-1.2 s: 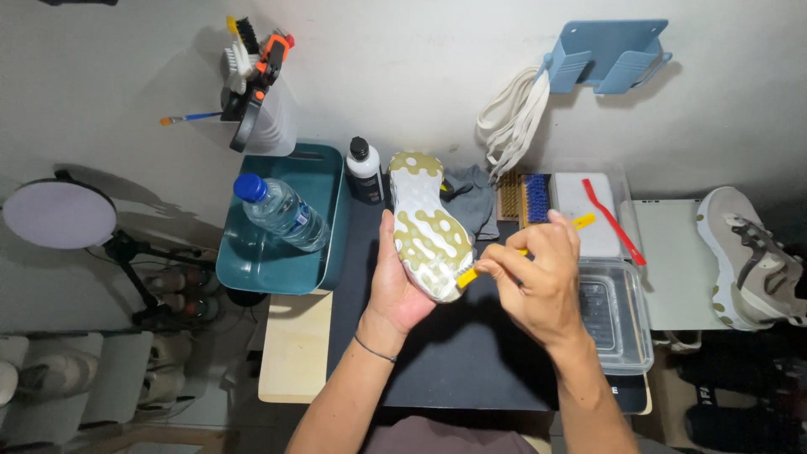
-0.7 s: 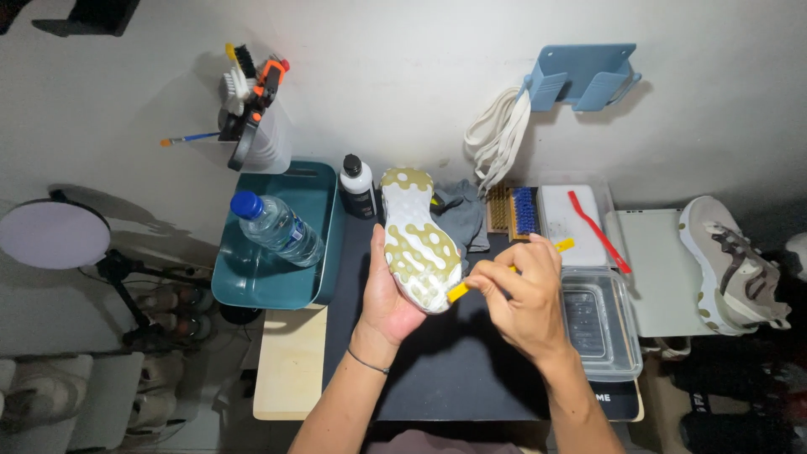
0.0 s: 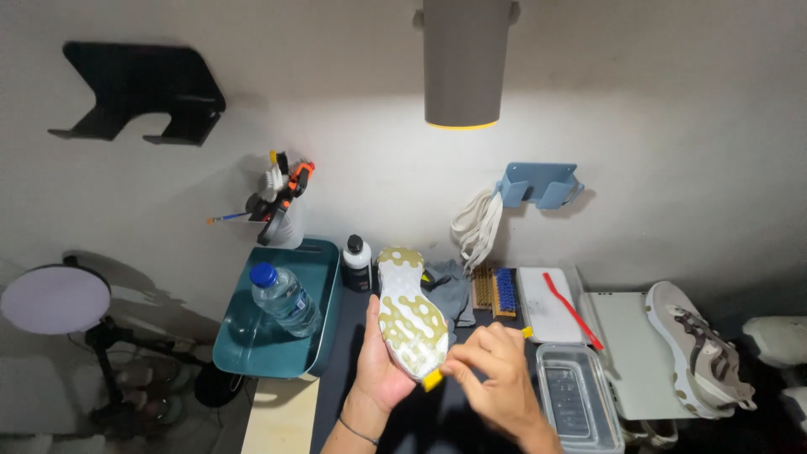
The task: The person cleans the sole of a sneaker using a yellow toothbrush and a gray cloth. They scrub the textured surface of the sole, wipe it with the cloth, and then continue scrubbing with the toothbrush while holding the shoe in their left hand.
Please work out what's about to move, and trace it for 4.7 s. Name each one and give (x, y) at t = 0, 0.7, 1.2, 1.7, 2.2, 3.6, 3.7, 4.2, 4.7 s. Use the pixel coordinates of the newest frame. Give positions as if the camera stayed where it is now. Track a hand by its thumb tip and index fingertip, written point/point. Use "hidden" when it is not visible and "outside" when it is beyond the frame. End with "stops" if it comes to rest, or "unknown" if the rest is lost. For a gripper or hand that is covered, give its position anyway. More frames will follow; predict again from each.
yellow toothbrush: (478, 358) (494, 343) (491, 341) (492, 339) (489, 343) (472, 325) (452, 339) (443, 324) (449, 331)
right hand: (440, 362)/(448, 363) (456, 341)/(468, 350) (456, 338)/(469, 348) (457, 334)/(469, 342) (454, 339)/(466, 347) (429, 332)/(447, 335) (412, 360)/(430, 359) (402, 346)/(419, 339) (407, 354)/(424, 348)

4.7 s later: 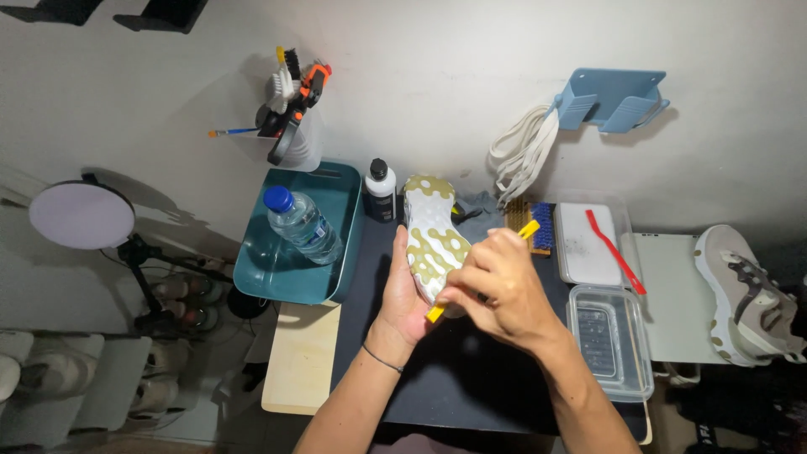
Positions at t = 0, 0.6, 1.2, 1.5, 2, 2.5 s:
yellow toothbrush: (483, 271) (533, 292) (518, 298) (506, 299) (516, 271) (517, 257)
left hand: (404, 223)/(457, 233) (401, 228)/(453, 224) (399, 219)/(441, 228) (397, 219)/(441, 227) (399, 219)/(442, 232) (400, 228)/(450, 230)
right hand: (434, 293)/(453, 287) (473, 286)/(494, 297) (474, 295)/(484, 302) (462, 301)/(474, 305) (472, 278)/(486, 281) (472, 269)/(486, 274)

